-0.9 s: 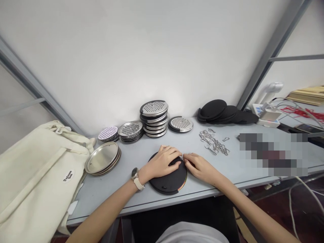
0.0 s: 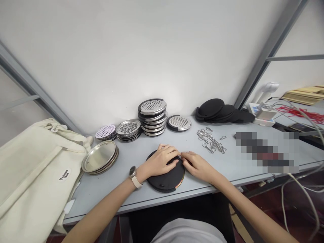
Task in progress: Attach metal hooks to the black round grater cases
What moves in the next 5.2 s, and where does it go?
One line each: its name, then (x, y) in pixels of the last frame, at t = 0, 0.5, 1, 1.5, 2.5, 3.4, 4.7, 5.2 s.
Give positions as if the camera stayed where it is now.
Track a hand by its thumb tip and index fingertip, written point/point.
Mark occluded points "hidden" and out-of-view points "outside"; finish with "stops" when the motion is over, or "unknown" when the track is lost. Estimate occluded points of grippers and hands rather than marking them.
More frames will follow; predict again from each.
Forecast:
left hand: (178, 161)/(182, 157) (179, 161)/(181, 157) (180, 161)/(181, 157) (180, 160)/(182, 159) (178, 161)/(184, 151) (178, 160)/(184, 154) (179, 161)/(179, 159) (178, 161)/(181, 155)

